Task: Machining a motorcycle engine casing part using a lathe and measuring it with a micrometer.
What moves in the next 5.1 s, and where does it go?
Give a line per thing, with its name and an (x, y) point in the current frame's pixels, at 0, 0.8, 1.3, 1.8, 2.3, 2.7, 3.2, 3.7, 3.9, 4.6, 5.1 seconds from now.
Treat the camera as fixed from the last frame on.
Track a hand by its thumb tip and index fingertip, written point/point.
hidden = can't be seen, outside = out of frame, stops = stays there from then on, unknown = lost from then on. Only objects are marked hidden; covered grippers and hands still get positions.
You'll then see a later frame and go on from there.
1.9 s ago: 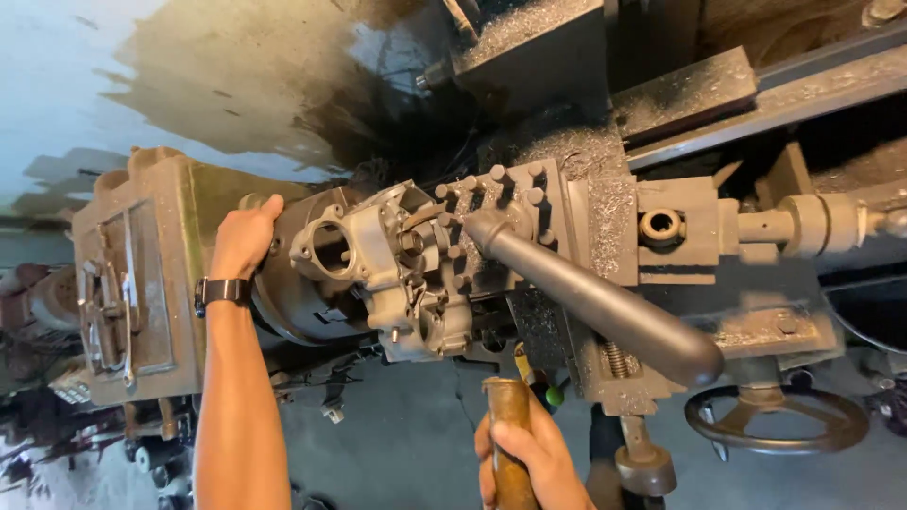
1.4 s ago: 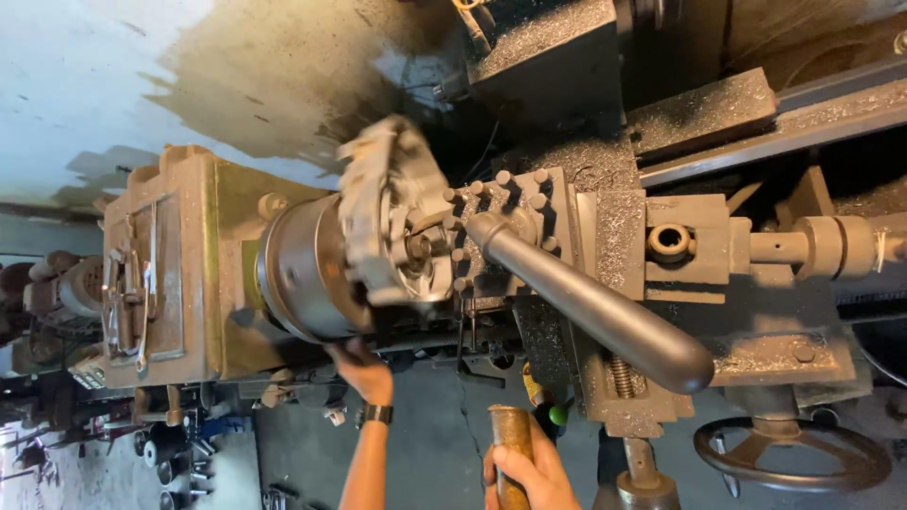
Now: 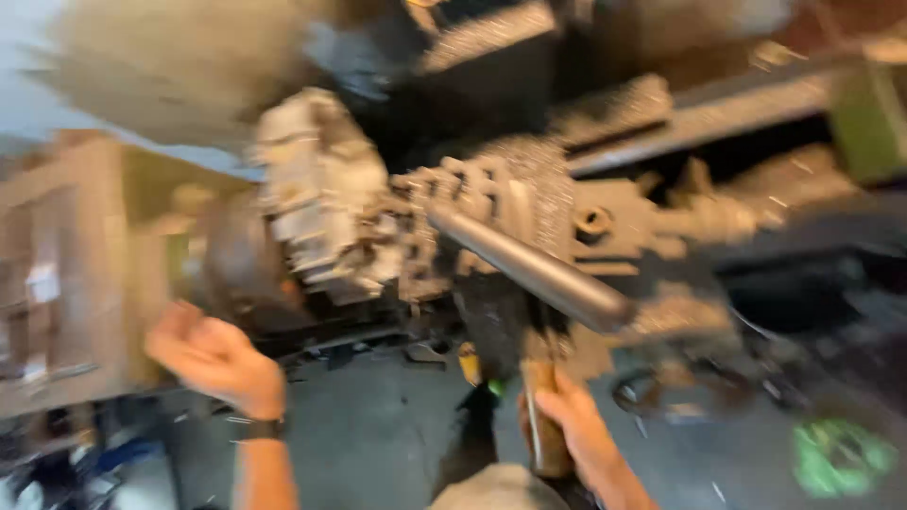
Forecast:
brass cylinder bar: (546, 418) (676, 315) stops
round lathe chuck: (241, 262) (240, 284) (321, 247) (246, 276) stops
aluminium engine casing: (326, 195) (311, 222) (397, 151) (343, 230) (352, 252) stops
lathe switch lever: hidden hidden (309, 398) (307, 393) (296, 385) hidden hidden hidden hidden hidden hidden
left hand: (218, 325)/(192, 308) (263, 397)/(263, 383) (307, 410)/(322, 406) (300, 401)/(318, 393) (293, 389)/(306, 378) (268, 431)/(287, 421) (401, 447)/(421, 447) (458, 422)/(476, 421) (457, 418)/(475, 418) (460, 417)/(473, 416) (237, 401)/(268, 396)
right hand: (536, 397)/(529, 383) (518, 378)/(509, 347) (219, 207)/(226, 183) (185, 318)/(175, 292) outside outside (485, 482)/(472, 467) (512, 434)/(500, 419) (519, 422)/(507, 409) (519, 413)/(507, 402) (521, 411)/(510, 399)

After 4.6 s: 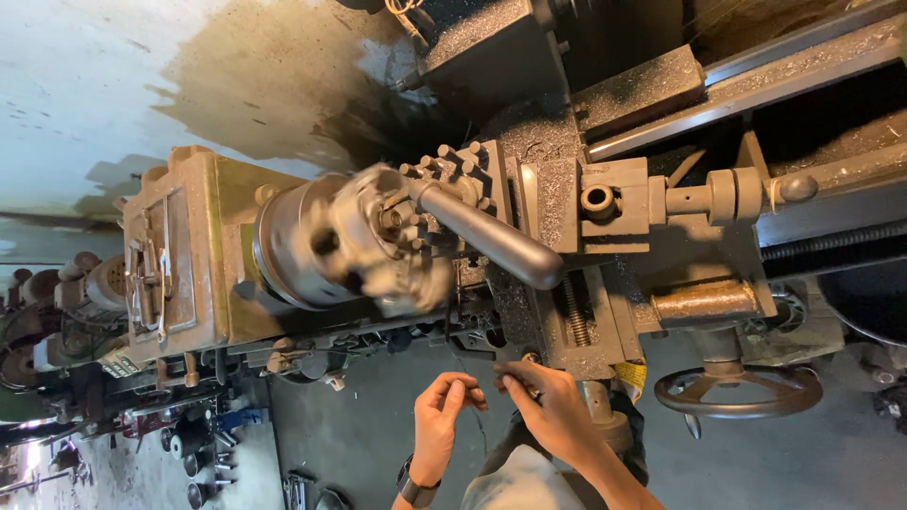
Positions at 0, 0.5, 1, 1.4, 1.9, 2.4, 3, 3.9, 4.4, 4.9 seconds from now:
brass cylinder bar: (703, 302) (703, 302) (702, 298) (706, 299) (499, 367) (234, 195) (225, 227) (673, 293) (649, 264) (649, 264)
round lathe chuck: (295, 248) (295, 248) (297, 248) (286, 242) (382, 235) (403, 239) (386, 250) (288, 230) (307, 230) (309, 238)
aluminium engine casing: (383, 241) (383, 241) (385, 248) (392, 237) (479, 218) (514, 208) (502, 215) (370, 227) (382, 228) (387, 232)
left hand: (459, 382)/(474, 384) (242, 330)/(270, 333) (257, 210)/(258, 216) (257, 243)/(264, 246) (398, 300)/(398, 282) (399, 260)/(410, 241) (399, 266)/(409, 246) (506, 347)/(525, 351) (266, 188)/(265, 182) (275, 189)/(278, 206)
right hand: (507, 380)/(499, 371) (510, 379)/(502, 369) (647, 335)/(645, 293) (668, 326)/(668, 290) (445, 358)/(458, 346) (192, 213)/(186, 208) (198, 242)/(194, 238) (666, 317)/(643, 285) (485, 378)/(479, 352) (445, 378)/(438, 372)

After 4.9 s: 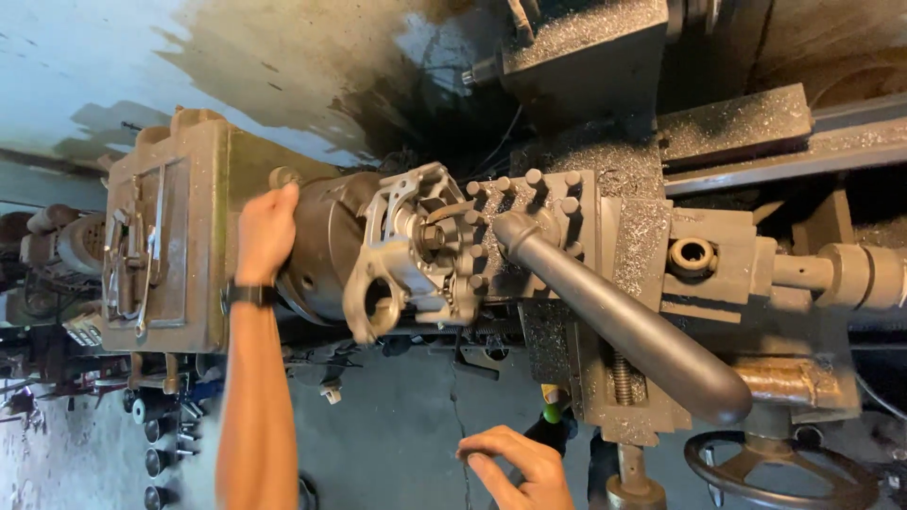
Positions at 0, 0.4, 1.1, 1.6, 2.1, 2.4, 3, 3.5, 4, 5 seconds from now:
brass cylinder bar: (768, 380) (768, 380) (768, 380) (768, 380) (737, 378) (699, 409) (149, 226) outside (202, 320) (511, 430)
round lathe chuck: (323, 248) (308, 257) (317, 246) (327, 255) (332, 250) (325, 250) (462, 233) (465, 236) (438, 238) (315, 263)
aluminium engine casing: (411, 249) (392, 201) (397, 259) (425, 238) (415, 201) (409, 196) (529, 90) (565, 230) (521, 157) (380, 214)
left hand: (291, 189)/(291, 206) (349, 339)/(326, 326) (281, 225)/(284, 225) (286, 281)/(250, 261) (278, 226)/(278, 212) (281, 254)/(270, 235) (394, 281)/(416, 260) (401, 278)/(424, 258) (384, 302)/(403, 287) (278, 213)/(281, 215)
right hand: (476, 458)/(468, 448) (481, 447)/(475, 438) (480, 457)/(474, 449) (523, 436)/(518, 422) (733, 401)/(727, 366) (695, 428)/(707, 394) (195, 227)/(188, 219) (41, 212)/(8, 199) (244, 334)/(241, 317) (497, 428)/(490, 410)

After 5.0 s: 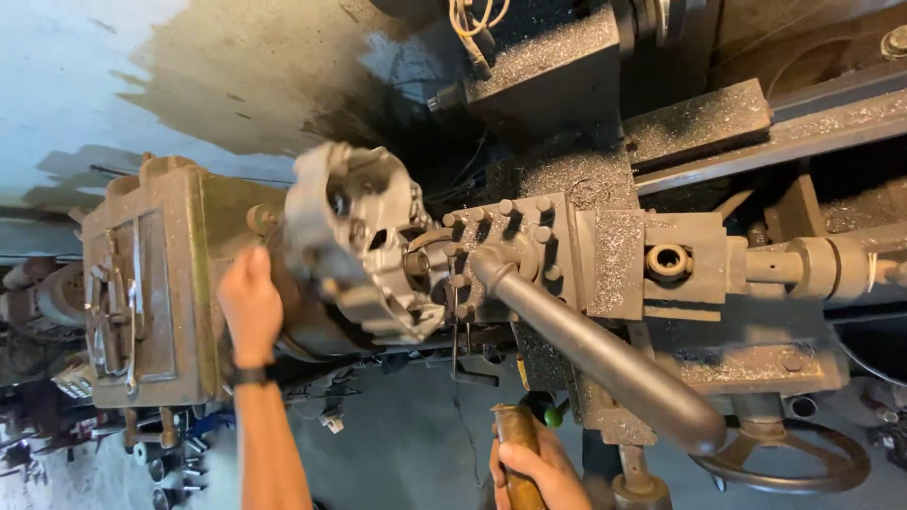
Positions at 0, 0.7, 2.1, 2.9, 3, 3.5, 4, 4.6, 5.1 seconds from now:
brass cylinder bar: (520, 453) (505, 462) (560, 468) (769, 362) stops
round lathe chuck: (305, 300) (311, 284) (321, 287) (315, 292) (315, 292) (333, 282) (300, 304) (311, 288) (311, 288)
aluminium engine casing: (366, 244) (400, 272) (414, 275) (393, 257) (393, 257) (431, 196) (389, 232) (401, 264) (401, 264)
lathe switch lever: hidden hidden hidden hidden hidden (366, 405) (367, 388) (352, 390) hidden
left hand: (261, 255)/(265, 256) (266, 219)/(262, 208) (282, 232)/(285, 243) (279, 391)/(264, 379) (331, 436)/(330, 424) (367, 418)/(379, 413) (364, 394)/(383, 390) (338, 403)/(349, 386) (389, 468)/(412, 477)
right hand: (506, 450)/(497, 430) (496, 480)/(483, 446) (568, 480)/(555, 444) (685, 415)/(670, 368) (587, 422)/(580, 385) (263, 263)/(257, 232) (316, 436)/(276, 411) outside outside/(533, 486)

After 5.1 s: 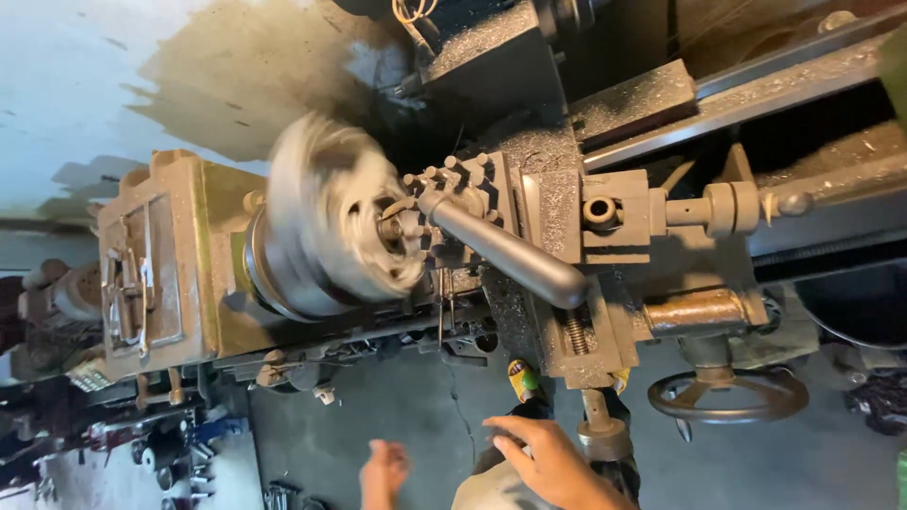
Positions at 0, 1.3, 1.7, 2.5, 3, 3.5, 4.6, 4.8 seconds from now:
tool post clamp handle: (503, 249) (503, 249) (503, 249) (503, 249) (503, 249) (503, 249) (562, 239) (622, 114)
carriage handwheel: (727, 394) (727, 394) (727, 394) (727, 394) (747, 389) (767, 397) hidden hidden
left hand: (376, 442)/(399, 450) (507, 415)/(518, 421) (550, 437)/(564, 443) (668, 427)/(677, 427) (619, 432)/(624, 431) (592, 429)/(598, 430) (468, 356)/(483, 359) (491, 362)/(504, 366)
right hand: (499, 444)/(489, 423) (526, 414)/(519, 393) (770, 463)/(779, 449) (710, 448)/(706, 445) (784, 418)/(782, 417) (703, 411)/(701, 410) (723, 300)/(717, 276) outside

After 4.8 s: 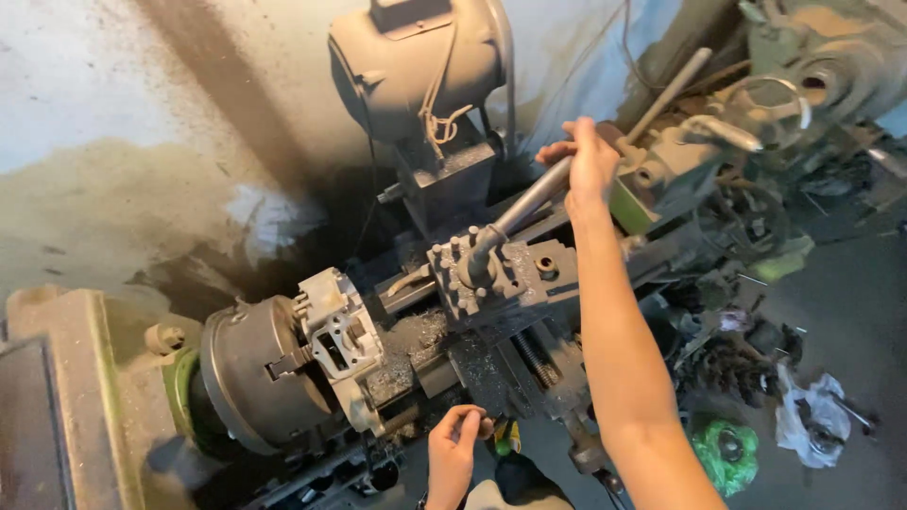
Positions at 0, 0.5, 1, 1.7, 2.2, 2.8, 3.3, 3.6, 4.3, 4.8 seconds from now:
round lathe chuck: (262, 375) (262, 375) (262, 375) (262, 375) (262, 375) (262, 375) (237, 369) (206, 393) (235, 367) (216, 388)
aluminium engine casing: (342, 340) (342, 340) (342, 340) (342, 340) (342, 340) (342, 340) (311, 338) (298, 360) (289, 302) (261, 320)
tool post clamp handle: (536, 198) (529, 193) (529, 193) (527, 203) (529, 231) (557, 252) stops
left hand: (473, 411)/(482, 411) (458, 369)/(464, 365) (476, 380)/(481, 378) (488, 395)/(493, 392) (466, 464)/(475, 457) (413, 471)/(422, 466) (188, 319)/(173, 312) (201, 311)/(191, 331) (231, 393)/(203, 379) (177, 358)/(170, 366)
right hand: (575, 120)/(560, 129) (571, 232)/(556, 218) (578, 234)/(551, 220) (538, 178)/(547, 175) (544, 260)/(573, 232) (575, 402)/(572, 402) (508, 480)/(497, 474) (499, 481)/(491, 479) (522, 473)/(514, 474) (680, 382)/(677, 385)

